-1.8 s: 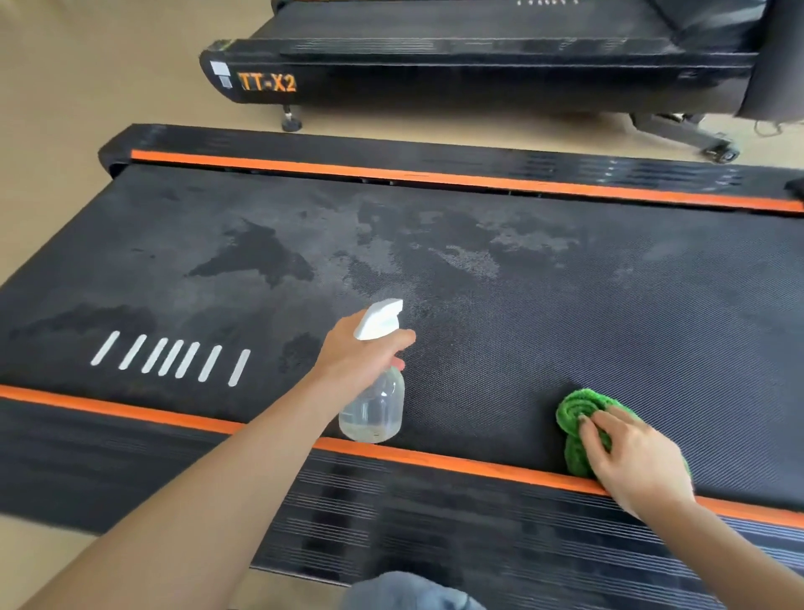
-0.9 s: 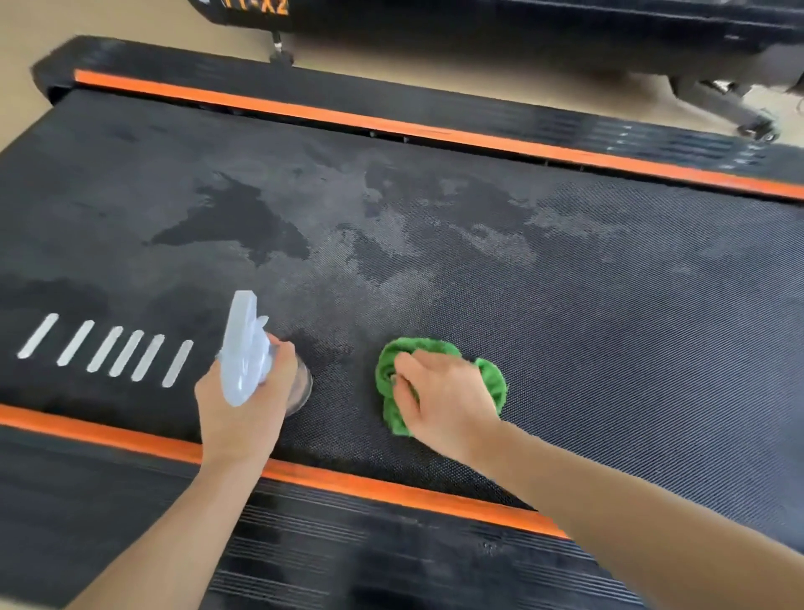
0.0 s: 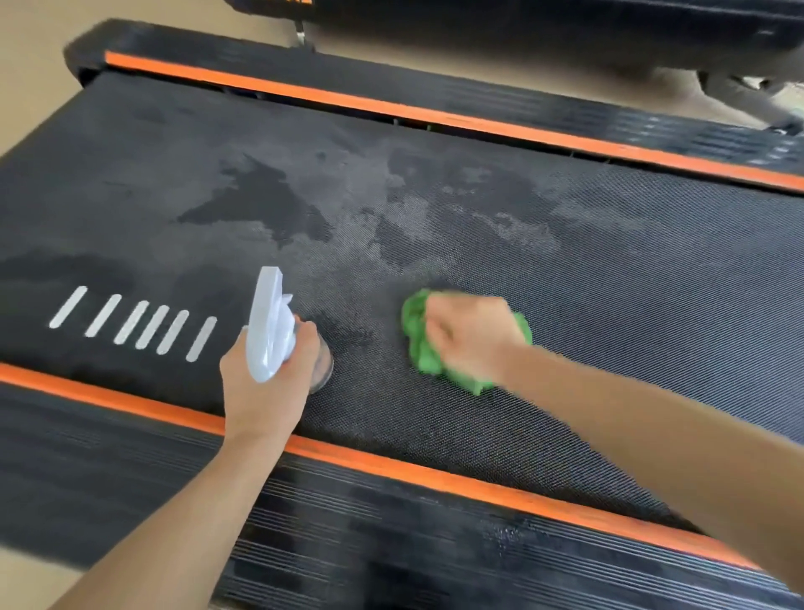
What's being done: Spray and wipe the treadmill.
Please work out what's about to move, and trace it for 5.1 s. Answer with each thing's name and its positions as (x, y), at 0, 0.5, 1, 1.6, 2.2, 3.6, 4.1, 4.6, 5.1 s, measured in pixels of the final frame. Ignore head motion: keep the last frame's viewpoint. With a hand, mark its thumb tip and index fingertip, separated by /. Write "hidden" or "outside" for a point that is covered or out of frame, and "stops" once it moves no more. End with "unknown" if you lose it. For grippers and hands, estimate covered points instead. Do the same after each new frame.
green cleaning cloth: (450, 340) (399, 407) (537, 455) (540, 456) (417, 356) (430, 323) (445, 247) (454, 224) (407, 387)
left hand: (307, 321)/(301, 327) (307, 322)/(298, 339) (307, 324)/(295, 331) (302, 323)/(295, 337) (303, 327)/(296, 342) (305, 328)/(301, 347) (306, 325)/(299, 335) (307, 326)/(300, 330) (306, 330)/(304, 357)
right hand: (434, 321)/(443, 331) (366, 401)/(385, 410) (533, 451)/(557, 464) (530, 455)/(548, 462) (396, 335)/(407, 341) (411, 292)/(424, 302) (455, 181)/(467, 201) (430, 215)/(444, 204) (402, 356)/(425, 366)

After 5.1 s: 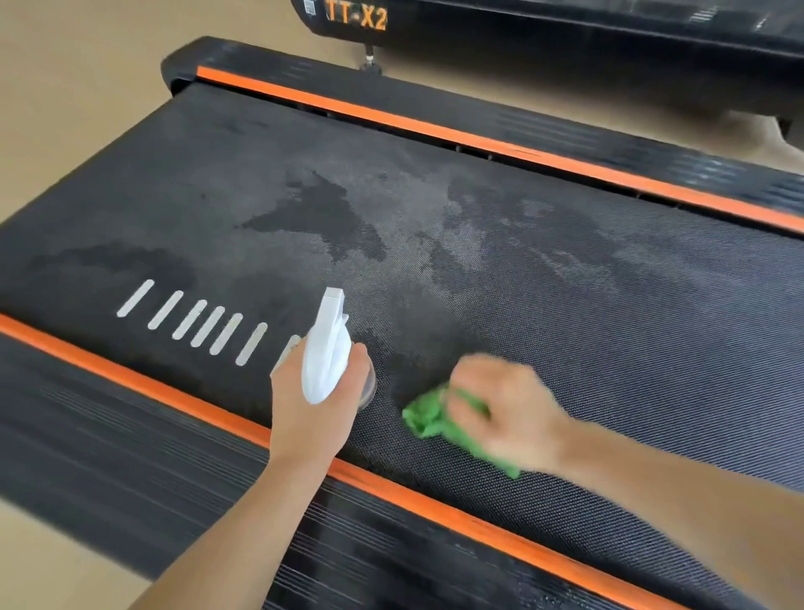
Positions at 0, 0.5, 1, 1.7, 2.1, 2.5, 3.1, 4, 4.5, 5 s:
clear spray bottle with white trigger head: (337, 360) (338, 359) (340, 359) (344, 437) (372, 413) (354, 405) (272, 444) (325, 451) (292, 397) (282, 384)
green cleaning cloth: (452, 424) (450, 364) (437, 455) (540, 410) stops
left hand: (357, 352)/(355, 380) (361, 344)/(364, 348) (369, 343)/(354, 328) (404, 381)/(395, 399) (403, 347)/(403, 384) (386, 347)/(381, 376) (315, 385)/(299, 411) (383, 386)/(365, 413) (321, 324)/(306, 356) (303, 310)/(292, 330)
right hand: (449, 390)/(473, 404) (429, 353)/(450, 369) (408, 463)/(437, 476) (507, 396)/(521, 400) (507, 398)/(523, 407) (508, 398)/(526, 409) (508, 398)/(525, 408) stops

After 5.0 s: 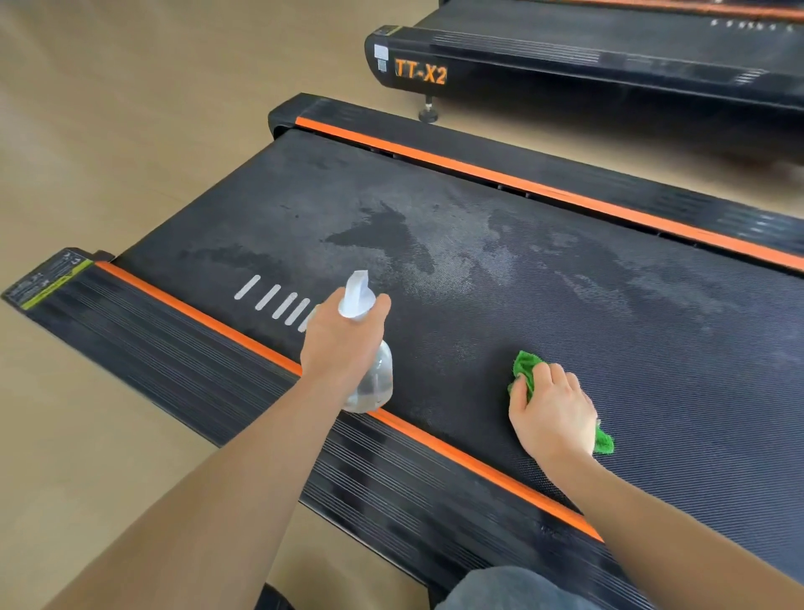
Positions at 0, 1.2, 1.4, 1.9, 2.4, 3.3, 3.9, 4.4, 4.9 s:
clear spray bottle with white trigger head: (362, 343) (326, 329) stops
green cleaning cloth: (550, 399) (447, 367) (461, 300) (417, 373) (448, 403) (473, 414) (444, 396) (455, 284) (414, 384)
left hand: (381, 294)/(371, 308) (338, 312)/(335, 325) (338, 311)/(335, 325) (336, 316)/(333, 334) (337, 314)/(334, 329) (340, 313)/(333, 326) (339, 310)/(333, 326) (340, 313)/(334, 333) (340, 309)/(335, 325)
right hand: (525, 381)/(537, 391) (428, 352)/(441, 355) (444, 273)/(454, 284) (391, 353)/(403, 366) (432, 406)/(454, 426) (462, 418)/(486, 444) (435, 403)/(452, 423) (450, 253)/(456, 268) (396, 372)/(416, 385)

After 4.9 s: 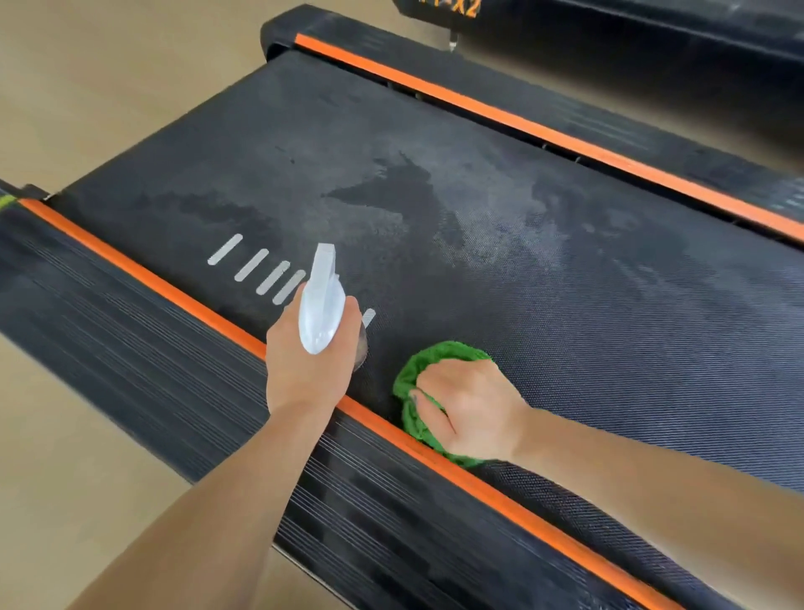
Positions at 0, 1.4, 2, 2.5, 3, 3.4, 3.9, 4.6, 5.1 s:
clear spray bottle with white trigger head: (329, 314) (336, 291) (275, 320) (224, 323) (222, 327) (263, 363) (215, 348) (204, 395) (217, 416)
green cleaning cloth: (440, 399) (422, 351) (412, 363) (371, 264) (446, 334) (466, 316) stops
left hand: (349, 294)/(340, 315) (367, 265)/(364, 247) (316, 263)/(315, 288) (257, 258)/(259, 289) (260, 260)/(266, 282) (316, 302)/(305, 337) (247, 284)/(250, 322) (255, 345)/(240, 367) (280, 374)/(262, 400)
right hand: (418, 382)/(441, 399) (390, 338)/(413, 356) (384, 346)/(405, 368) (351, 231)/(360, 255) (436, 301)/(451, 324) (465, 280)/(473, 309) stops

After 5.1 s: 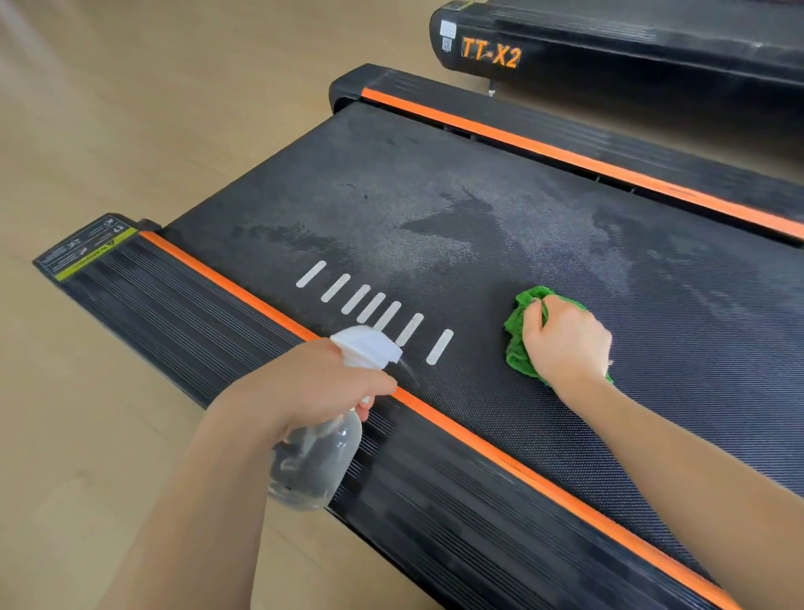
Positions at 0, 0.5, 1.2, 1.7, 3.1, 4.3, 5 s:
clear spray bottle with white trigger head: (332, 421) (307, 365) (292, 307) (297, 305) (246, 303) (259, 299) (263, 297)
green cleaning cloth: (544, 336) (543, 334) (421, 271) (417, 339) (394, 347) (412, 316) (376, 296)
left hand: (387, 384)/(369, 408) (333, 306)/(315, 331) (303, 253)/(302, 264) (315, 265)/(308, 276) (256, 256)/(255, 268) (273, 267)/(271, 271) (279, 259)/(276, 265)
right hand: (540, 302)/(549, 331) (544, 304)/(551, 332) (393, 242)/(403, 265) (392, 320)/(412, 333) (372, 339)/(396, 358) (393, 291)/(411, 311) (355, 262)/(372, 280)

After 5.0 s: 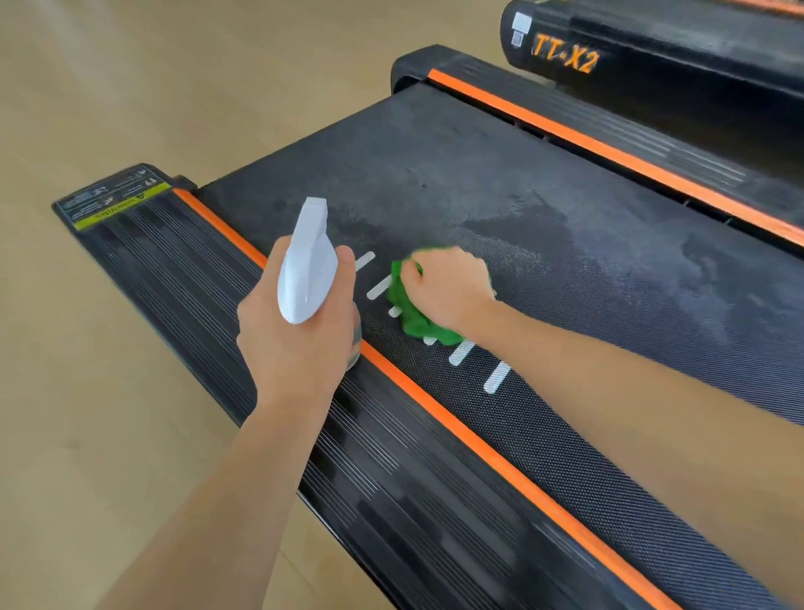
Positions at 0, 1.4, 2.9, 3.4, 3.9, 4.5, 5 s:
clear spray bottle with white trigger head: (315, 287) (261, 271) (265, 270) (273, 270) (268, 265) (273, 269) (313, 261)
green cleaning cloth: (428, 301) (367, 292) (357, 271) (379, 289) (429, 342) (411, 318) (433, 254)
left hand: (343, 243)/(336, 250) (286, 233)/(279, 241) (292, 237)/(286, 239) (293, 251)/(281, 233) (308, 245)/(298, 224) (305, 245)/(295, 227) (354, 226)/(339, 245)
right hand: (411, 258)/(426, 282) (336, 248)/(354, 274) (316, 236)/(334, 254) (347, 249)/(369, 269) (407, 325)/(430, 348) (399, 279)/(415, 308) (426, 213)/(434, 235)

